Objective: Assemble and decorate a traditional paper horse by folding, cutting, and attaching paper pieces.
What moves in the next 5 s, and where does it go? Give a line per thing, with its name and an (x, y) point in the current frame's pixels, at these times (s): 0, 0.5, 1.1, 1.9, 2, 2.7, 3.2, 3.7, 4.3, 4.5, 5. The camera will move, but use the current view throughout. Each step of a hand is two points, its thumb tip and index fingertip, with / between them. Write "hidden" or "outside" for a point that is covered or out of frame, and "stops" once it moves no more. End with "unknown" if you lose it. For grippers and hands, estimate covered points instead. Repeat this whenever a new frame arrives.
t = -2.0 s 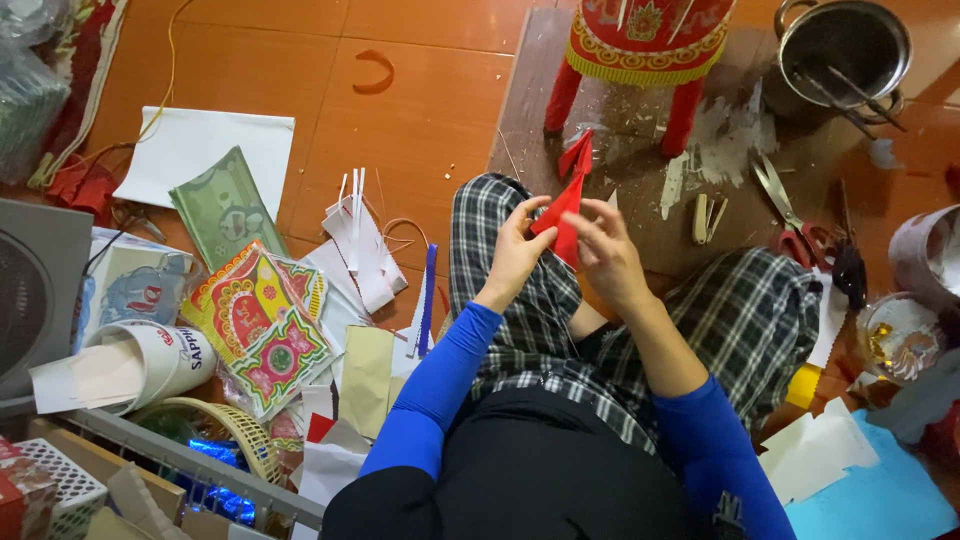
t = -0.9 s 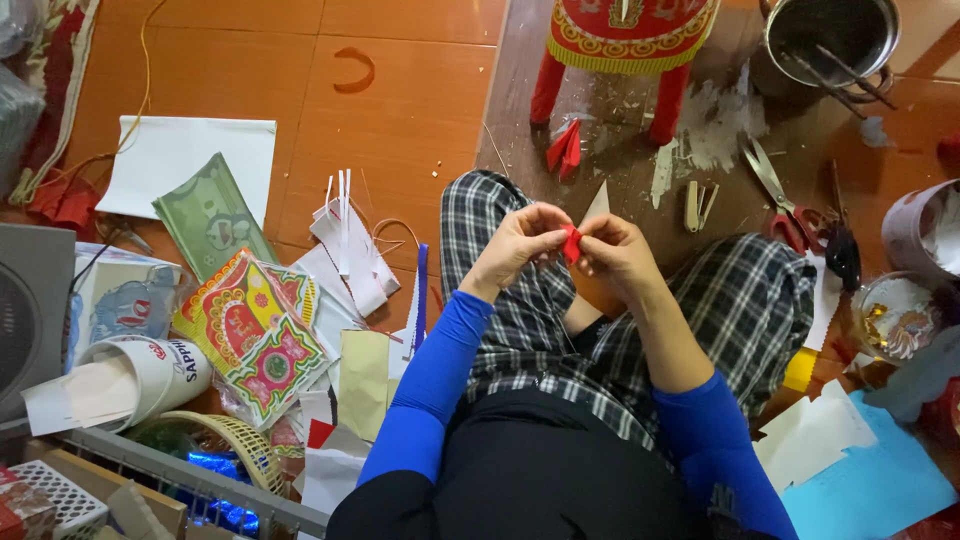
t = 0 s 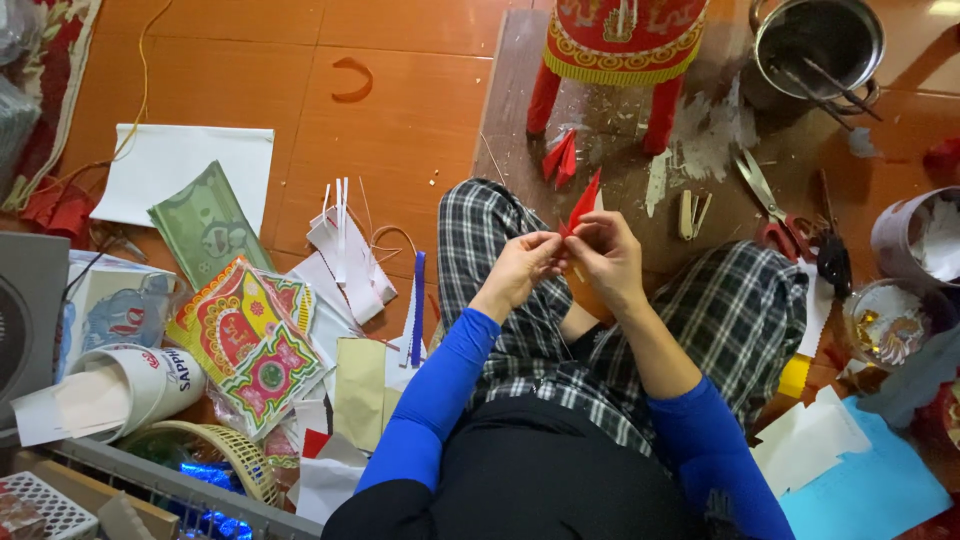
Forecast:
folded red paper ear: (582, 206) (556, 205) (564, 215) (554, 156) (582, 150) stops
red paper piece with pale backing: (592, 212) (592, 212) (592, 212) (592, 212) (592, 212) (591, 222) (584, 209) (598, 217) (604, 255) (598, 269) (593, 267)
small cream stapler: (691, 214) (684, 200) (563, 244) (645, 200) (661, 203) (697, 200) stops
left hand: (557, 239)/(561, 237) (537, 228)/(537, 228) (541, 232)/(543, 228) (547, 194)/(530, 180) (577, 209)/(566, 203) (597, 222)/(599, 210) (561, 216)/(569, 198) (557, 218)/(553, 209) (530, 242)/(549, 237) (558, 235)/(567, 214) (566, 235)/(571, 230)
right hand: (563, 241)/(577, 218) (666, 203)/(707, 196) (553, 249)/(560, 247) (634, 202)/(649, 191) (652, 212)/(670, 188) (617, 219)/(590, 184) (599, 212)/(602, 206) (602, 210)/(606, 205) (610, 218)/(609, 219) (596, 236)/(588, 233) (603, 216)/(586, 191)

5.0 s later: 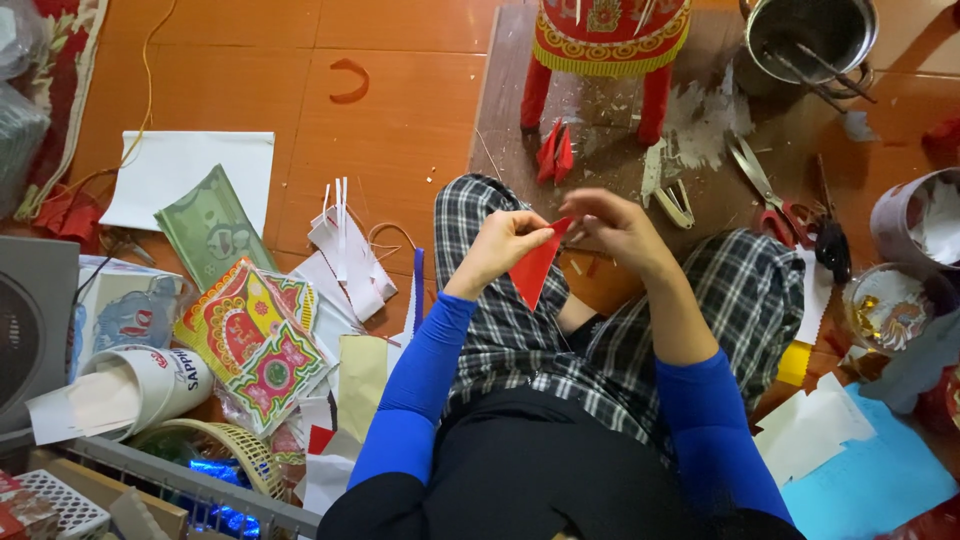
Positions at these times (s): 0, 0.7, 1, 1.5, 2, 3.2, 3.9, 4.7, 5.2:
red paper piece with pale backing: (537, 261) (547, 260) (543, 264) (549, 254) (550, 257) (543, 237) (534, 267) (545, 256) (550, 260)
left hand: (546, 238)/(551, 233) (553, 234)/(555, 228) (550, 240)/(551, 236) (547, 243)/(551, 236) (547, 238)/(552, 230) (535, 247)/(536, 225) (553, 260)/(557, 273) (569, 248)/(562, 262) (568, 247)/(565, 269)
right hand: (582, 219)/(565, 195) (564, 213)/(566, 213) (594, 188)/(599, 194) (559, 221)/(567, 226) (560, 216)/(565, 219) (580, 229)/(580, 222) (575, 251)/(564, 258) (573, 219)/(570, 216) (572, 218)/(571, 219)

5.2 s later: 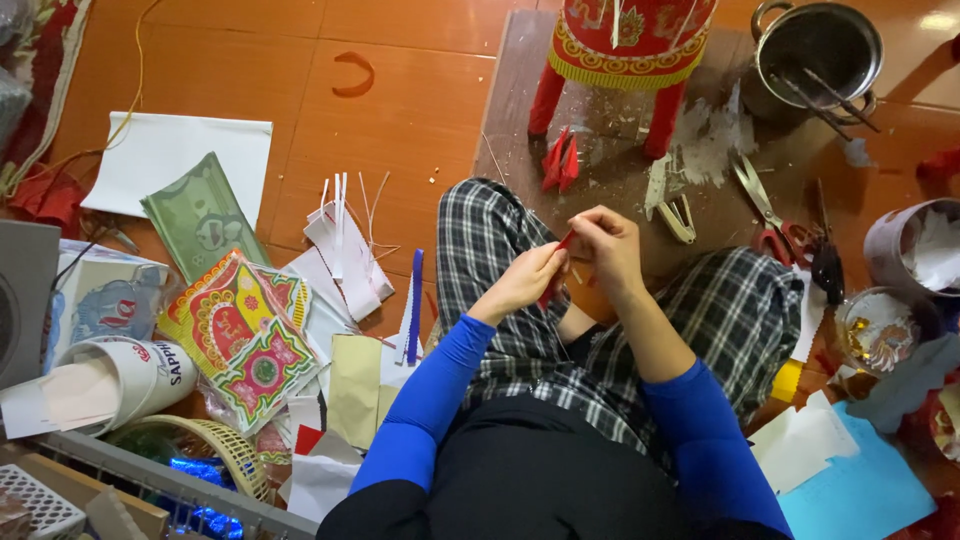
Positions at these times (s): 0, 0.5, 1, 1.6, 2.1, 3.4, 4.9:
red paper piece with pale backing: (557, 267) (556, 261) (573, 256) (556, 222) (560, 224) (554, 233) (591, 225)
small cream stapler: (677, 219) (677, 219) (677, 219) (677, 219) (677, 219) (677, 219) (614, 243)
left hand: (568, 252)/(564, 273) (563, 245)/(564, 238) (551, 273)/(552, 266) (565, 243)/(556, 219) (555, 235)/(553, 199) (554, 244)/(555, 222) (570, 239)/(572, 236)
right hand: (574, 222)/(572, 224) (569, 228)/(572, 235) (591, 212)/(594, 219) (552, 252)/(557, 220) (559, 243)/(554, 235) (556, 254)/(556, 246) (584, 255)/(594, 244)

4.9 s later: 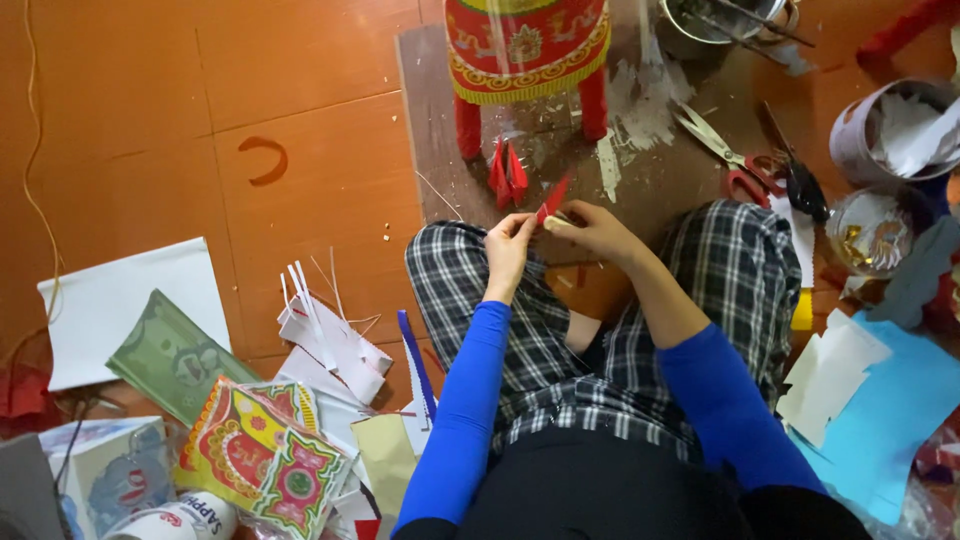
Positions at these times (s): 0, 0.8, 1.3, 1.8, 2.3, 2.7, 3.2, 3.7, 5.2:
red paper piece with pale backing: (552, 199) (544, 204) (555, 191) (569, 206) (576, 205) (582, 208) (593, 240) (588, 225) (591, 198)
small cream stapler: (562, 225) (575, 230) (685, 132) (660, 168) stops
left hand: (536, 220)/(537, 216) (542, 202)/(547, 202) (556, 194)/(552, 180) (562, 213)/(572, 202) (570, 209)/(574, 198) (577, 215)/(585, 212) (584, 242)/(590, 247) (586, 230)/(595, 229) (588, 203)/(598, 200)
right hand: (551, 233)/(559, 218) (537, 241)/(549, 223) (646, 152)/(650, 140) outside (694, 26)/outside (619, 213)/(592, 202) (632, 236)/(626, 238) (744, 207)/(743, 201) (851, 166)/(853, 166)

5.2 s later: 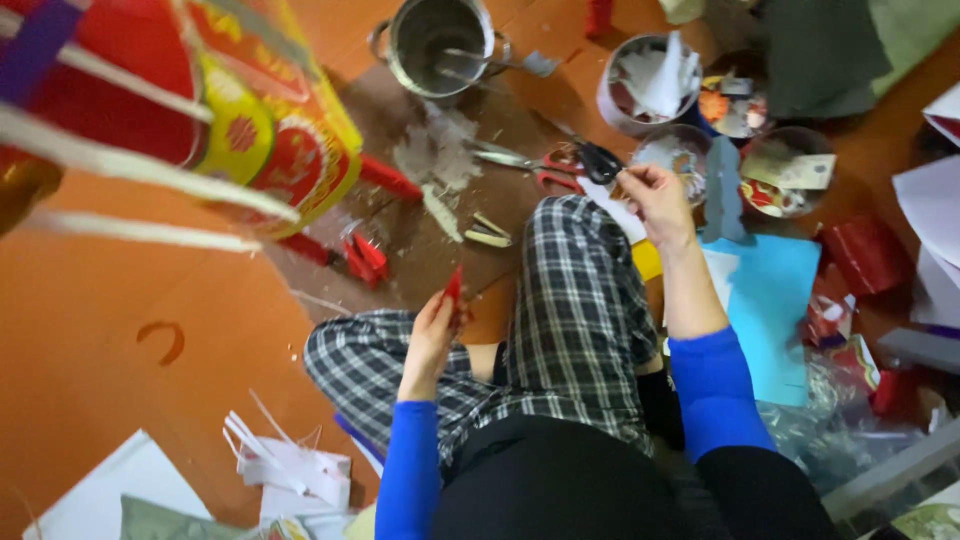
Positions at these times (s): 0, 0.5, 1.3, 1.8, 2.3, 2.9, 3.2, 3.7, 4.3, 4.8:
folded red paper ear: (372, 253) (372, 253) (372, 253) (372, 253) (385, 268) (401, 285) (409, 293) (416, 323) (459, 356) (444, 319)
red paper piece with pale backing: (453, 289) (420, 308) (411, 316) (429, 309) (419, 296) stops
small gold foil ornament: (619, 180) (435, 292) (434, 298) hidden hidden hidden hidden hidden hidden hidden
left hand: (450, 299)/(459, 290) (463, 316)/(443, 294) (436, 315)/(438, 308) (448, 303)/(435, 292) (425, 301)/(416, 291) (431, 306)/(433, 318) (415, 303)/(404, 292) (422, 329)/(427, 315) (453, 359)/(461, 353) (442, 328)/(449, 322)
right hand: (621, 175)/(624, 174) (430, 294)/(427, 282) (430, 296)/(435, 294) (459, 265)/(457, 252) (455, 143)/(459, 125) (460, 161)/(449, 130) (456, 167)/(450, 139) (433, 324)/(415, 325) (478, 359)/(478, 355) (657, 202)/(658, 201)

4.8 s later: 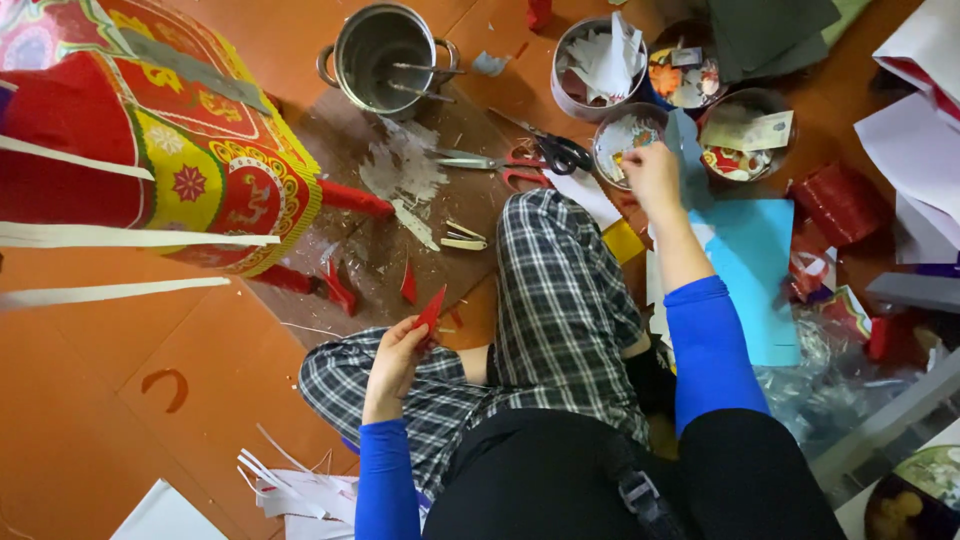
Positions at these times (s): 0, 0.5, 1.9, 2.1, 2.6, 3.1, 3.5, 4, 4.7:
folded red paper ear: (427, 316) (427, 314) (430, 319) (429, 317) (406, 333) (400, 339) (392, 323) (391, 326) (409, 320)
small gold foil ornament: hidden hidden (626, 160) (593, 168) (533, 214) (468, 263) (410, 307) (412, 308) (426, 304)
right hand: (622, 165)/(623, 163) (627, 181)/(633, 172) (631, 179)/(620, 152) (600, 178)/(598, 134) (442, 313)/(388, 281) (434, 314)/(389, 292) (414, 316)/(391, 267) (411, 306)/(390, 256) (427, 304)/(411, 252)

